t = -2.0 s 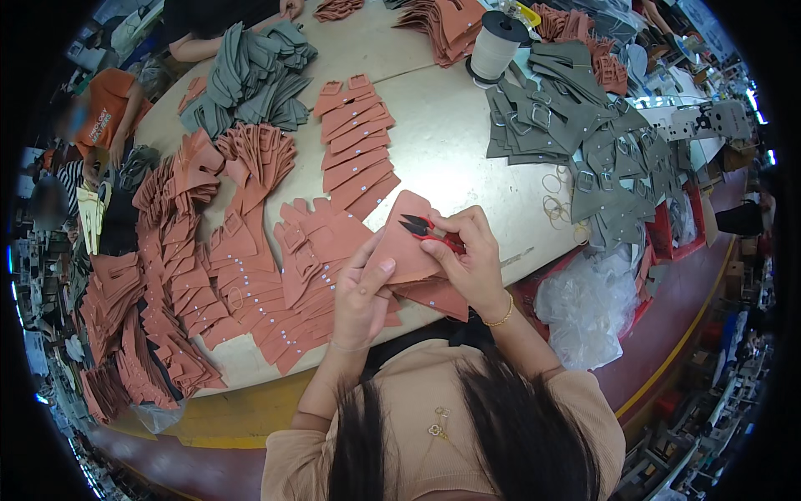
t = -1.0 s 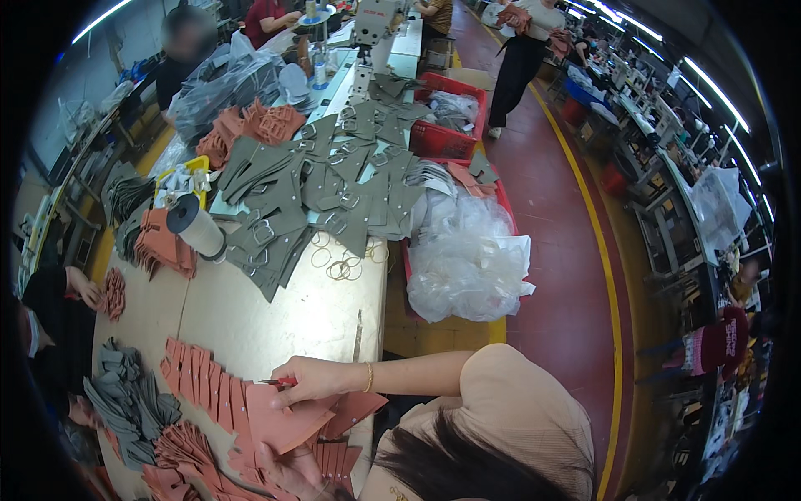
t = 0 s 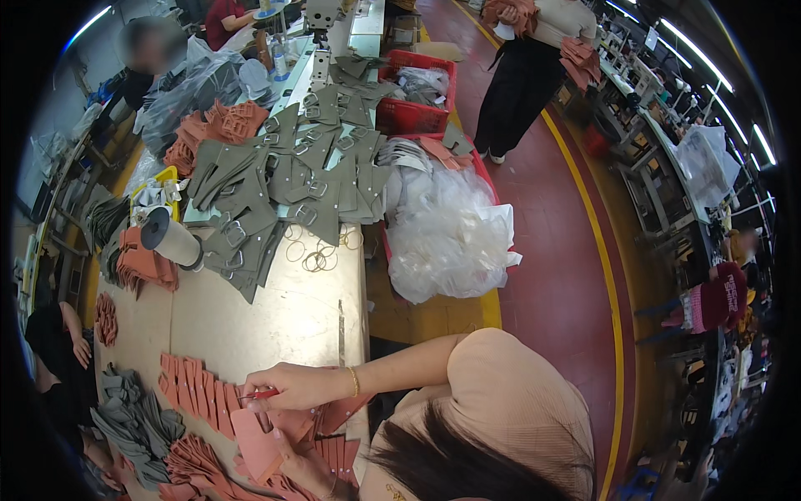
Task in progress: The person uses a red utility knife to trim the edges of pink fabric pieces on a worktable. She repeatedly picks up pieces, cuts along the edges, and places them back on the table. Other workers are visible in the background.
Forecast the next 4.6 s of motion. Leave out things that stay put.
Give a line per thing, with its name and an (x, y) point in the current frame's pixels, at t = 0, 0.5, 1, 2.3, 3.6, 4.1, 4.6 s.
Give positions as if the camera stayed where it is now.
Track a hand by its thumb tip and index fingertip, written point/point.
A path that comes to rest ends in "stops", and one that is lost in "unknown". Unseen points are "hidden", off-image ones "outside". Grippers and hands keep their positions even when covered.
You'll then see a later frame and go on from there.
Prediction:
right hand: (251, 409)/(252, 399) (251, 407)/(266, 404) (253, 411)/(271, 407) (259, 403)/(251, 388) (268, 400)/(263, 387) stops

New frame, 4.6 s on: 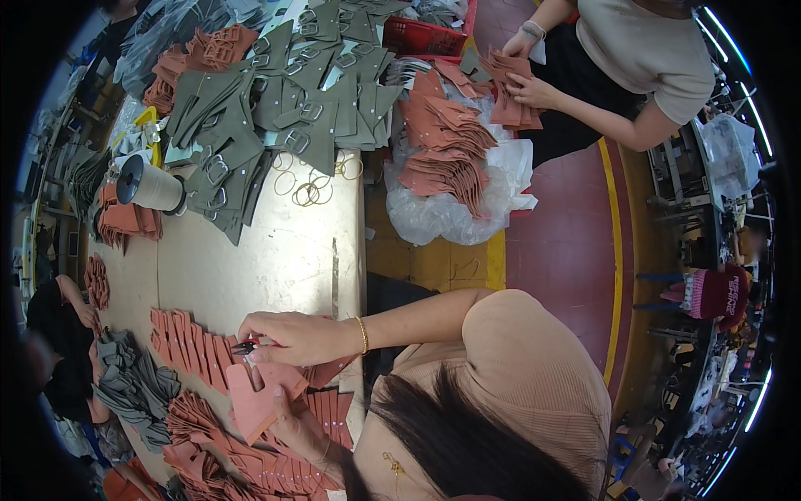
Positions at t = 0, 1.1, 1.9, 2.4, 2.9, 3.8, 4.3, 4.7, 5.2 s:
red thread snips: (248, 346) (256, 347) (281, 345) (286, 365) (287, 358) (282, 305) (298, 294) (290, 339) (288, 356)
pink two-buckle sandal upper: (263, 396) (263, 401) (265, 409) (264, 414) (267, 407) (227, 370) (231, 289) stops
pink two-buckle sandal upper: hidden hidden hidden hidden hidden (291, 352) (291, 352) (284, 366) (275, 378)
left hand: (271, 391)/(259, 377) (273, 395)/(258, 382) (281, 397)/(256, 384) (281, 396)/(255, 384) (287, 387)/(262, 377) (251, 351)/(227, 345) (276, 349)/(254, 352) (293, 365)/(264, 367) (290, 379)/(265, 374)
right hand: (255, 358)/(246, 339) (262, 362)/(252, 342) (282, 360)/(263, 344) (292, 374)/(274, 361) (290, 366)/(274, 355) (277, 319)/(270, 306) (296, 307)/(290, 294) (291, 350)/(281, 337) (292, 364)/(286, 354)

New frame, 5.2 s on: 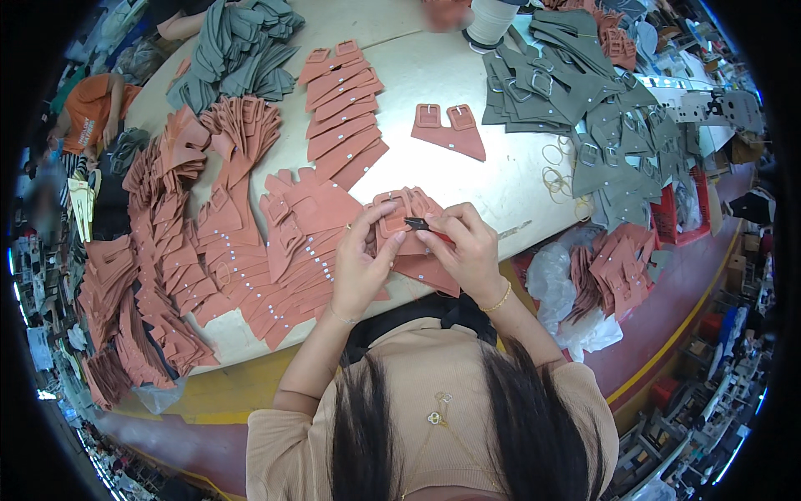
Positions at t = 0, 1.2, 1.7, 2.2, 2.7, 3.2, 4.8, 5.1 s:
red thread snips: (432, 228) (434, 240) (450, 212) (447, 219) (433, 230) (436, 231) (435, 242) (458, 279)
pink two-buckle sandal upper: (400, 222) (406, 206) (399, 239) (389, 228) (378, 231) (382, 233) (379, 224) (371, 228)
left hand: (401, 237)/(391, 206) (386, 234)/(390, 219) (368, 233)/(352, 198) (386, 227)/(383, 205) (390, 238)/(375, 213) (394, 236)/(383, 220) (396, 235)/(380, 213) (381, 228)/(368, 208)
right hand: (423, 235)/(434, 225) (401, 237)/(410, 236) (429, 216)/(433, 188) (425, 227)/(444, 195) (423, 237)/(436, 221) (424, 239)/(437, 225) (407, 255)/(420, 245) (434, 277)/(431, 269)

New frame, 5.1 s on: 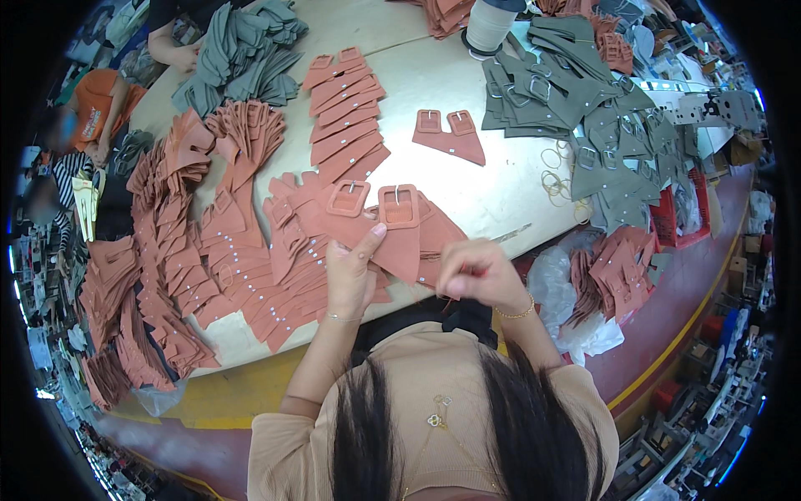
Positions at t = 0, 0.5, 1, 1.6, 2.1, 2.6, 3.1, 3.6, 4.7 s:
red thread snips: (458, 278) (467, 211) (438, 219) (440, 216) (450, 226) (444, 228) (475, 213) (520, 218) (461, 220)
pink two-buckle sandal upper: (373, 229) (407, 239) (402, 230) (403, 229) (387, 215) (388, 214) (379, 168) (445, 122) (445, 164)
left hand: (383, 229)/(371, 210) (368, 229)/(385, 203) (386, 228)/(394, 212) (389, 233)/(396, 213) (335, 205)/(380, 186) (333, 208)/(382, 185) (340, 162)/(370, 143) (462, 154)/(453, 122) (388, 219)/(375, 182)
right hand: (435, 277)/(432, 269) (434, 230)/(433, 213) (426, 227)/(443, 209) (427, 223)/(441, 208) (439, 233)/(451, 216) (435, 235)/(446, 221) (464, 216)/(475, 206) (507, 218)/(518, 213) (454, 226)/(466, 221)

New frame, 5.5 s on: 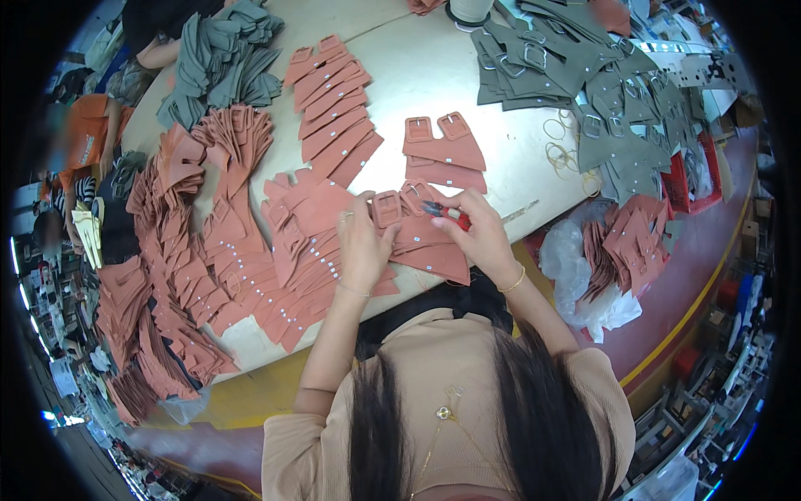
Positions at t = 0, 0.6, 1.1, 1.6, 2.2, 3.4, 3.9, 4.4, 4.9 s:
red thread snips: (447, 213) (424, 225) (430, 227) (432, 228) (448, 230) (445, 207) (438, 220) (440, 220) (433, 232)
pink two-buckle sandal upper: (408, 219) (408, 214) (411, 214) (413, 214) (414, 208) (387, 225) (387, 230) (388, 227) (388, 220)
left hand: (398, 228)/(370, 193) (407, 234)/(399, 201) (411, 239)/(404, 204) (416, 243)/(410, 211) (402, 226)/(402, 203) (399, 224)/(395, 207) (401, 227)/(392, 207) (404, 228)/(404, 209) (383, 225)/(392, 206)
right hand: (437, 222)/(445, 206) (421, 233)/(425, 217) (430, 238)/(432, 220) (431, 238)/(434, 221) (420, 237)/(432, 224) (440, 217)/(449, 197) (433, 230)/(445, 214) (432, 228)/(444, 214) (400, 250)/(411, 245)

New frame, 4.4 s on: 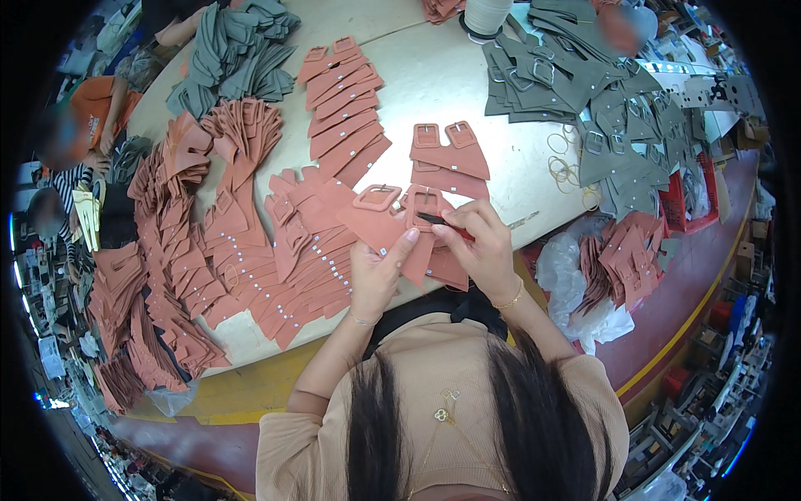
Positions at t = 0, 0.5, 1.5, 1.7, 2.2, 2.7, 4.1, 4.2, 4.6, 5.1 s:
red thread snips: (444, 224) (437, 235) (452, 200) (433, 213) (436, 210) (444, 226) (515, 211) (514, 211) (469, 211) (434, 237)
pink two-buckle sandal upper: (394, 228) (394, 221) (404, 229) (397, 225) (402, 226) (385, 214) (452, 133) stops
pink two-buckle sandal upper: hidden hidden hidden hidden hidden hidden (444, 228) (444, 228) (444, 228) (413, 229)
left hand: (409, 229)/(409, 212) (388, 226)/(398, 208) (388, 223)/(387, 213) (391, 230)/(382, 227) (396, 232)/(385, 231) (339, 208)/(368, 183) (481, 173)/(462, 139) (475, 178)/(456, 141) (400, 240)/(373, 205) (411, 245)/(397, 212)
right hand: (436, 232)/(449, 219) (404, 251)/(414, 247) (433, 210)/(449, 189) (422, 223)/(438, 201) (429, 221)/(440, 204) (435, 235)/(446, 217) (504, 212)/(514, 203) (503, 213)/(512, 205) (460, 217)/(470, 207) (432, 248)/(440, 234)

